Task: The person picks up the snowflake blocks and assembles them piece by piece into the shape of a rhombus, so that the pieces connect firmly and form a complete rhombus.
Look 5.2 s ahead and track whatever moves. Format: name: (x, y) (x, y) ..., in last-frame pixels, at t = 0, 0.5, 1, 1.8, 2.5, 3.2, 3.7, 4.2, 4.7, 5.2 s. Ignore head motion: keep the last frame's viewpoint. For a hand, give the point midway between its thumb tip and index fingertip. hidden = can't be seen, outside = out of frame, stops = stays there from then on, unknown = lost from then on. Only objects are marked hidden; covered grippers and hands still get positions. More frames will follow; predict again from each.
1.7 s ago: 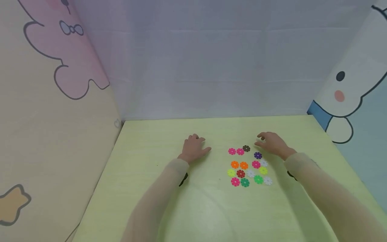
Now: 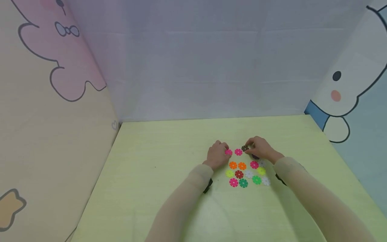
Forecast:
pink snowflake block: (229, 153) (227, 151) (225, 150) (212, 148) (206, 150) (206, 153) stops
brown snowflake block: (245, 149) (246, 148) (246, 148) (247, 147) (235, 148) (217, 155) stops
left hand: (229, 152) (228, 151) (223, 149) (210, 148) (203, 150) (204, 152) stops
right hand: (245, 149) (244, 149) (245, 148) (247, 146) (236, 148) (218, 156) (215, 157) stops

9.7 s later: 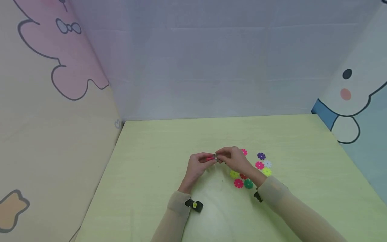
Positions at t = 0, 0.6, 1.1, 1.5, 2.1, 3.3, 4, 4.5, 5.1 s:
pink snowflake block: (244, 152) (244, 152) (244, 152) (244, 152) (242, 151) (224, 155) (220, 158) stops
right hand: (215, 156) (214, 158) (229, 150) (241, 152) (241, 152) (225, 155) (221, 158) stops

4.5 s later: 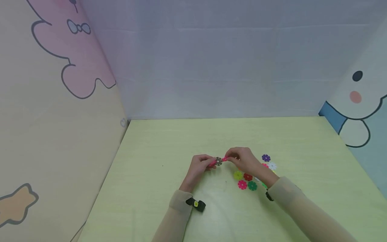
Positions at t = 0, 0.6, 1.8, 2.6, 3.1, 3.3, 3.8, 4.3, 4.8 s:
pink snowflake block: (213, 164) (214, 165) (213, 166) (213, 167) (214, 168) (213, 169) stops
right hand: (225, 160) (224, 161) (223, 162) (223, 161) (223, 162) (222, 162) (220, 162) (221, 161) (239, 157)

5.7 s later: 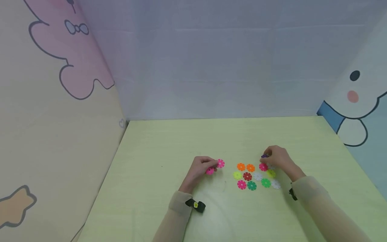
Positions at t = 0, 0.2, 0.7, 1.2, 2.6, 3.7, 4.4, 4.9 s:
purple snowflake block: (265, 156) (265, 157) (265, 156) (263, 153) (236, 156) (228, 161) stops
right hand: (261, 158) (263, 159) (263, 158) (263, 152) (237, 156) (229, 161) stops

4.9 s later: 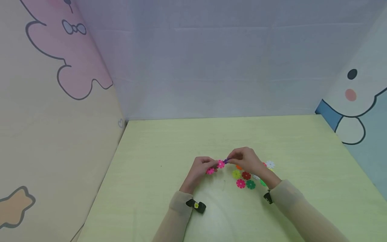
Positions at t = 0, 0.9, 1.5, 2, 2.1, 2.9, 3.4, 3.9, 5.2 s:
right hand: (226, 162) (225, 163) (225, 164) (224, 164) (224, 164) (223, 162) (222, 162) (223, 162) (267, 163)

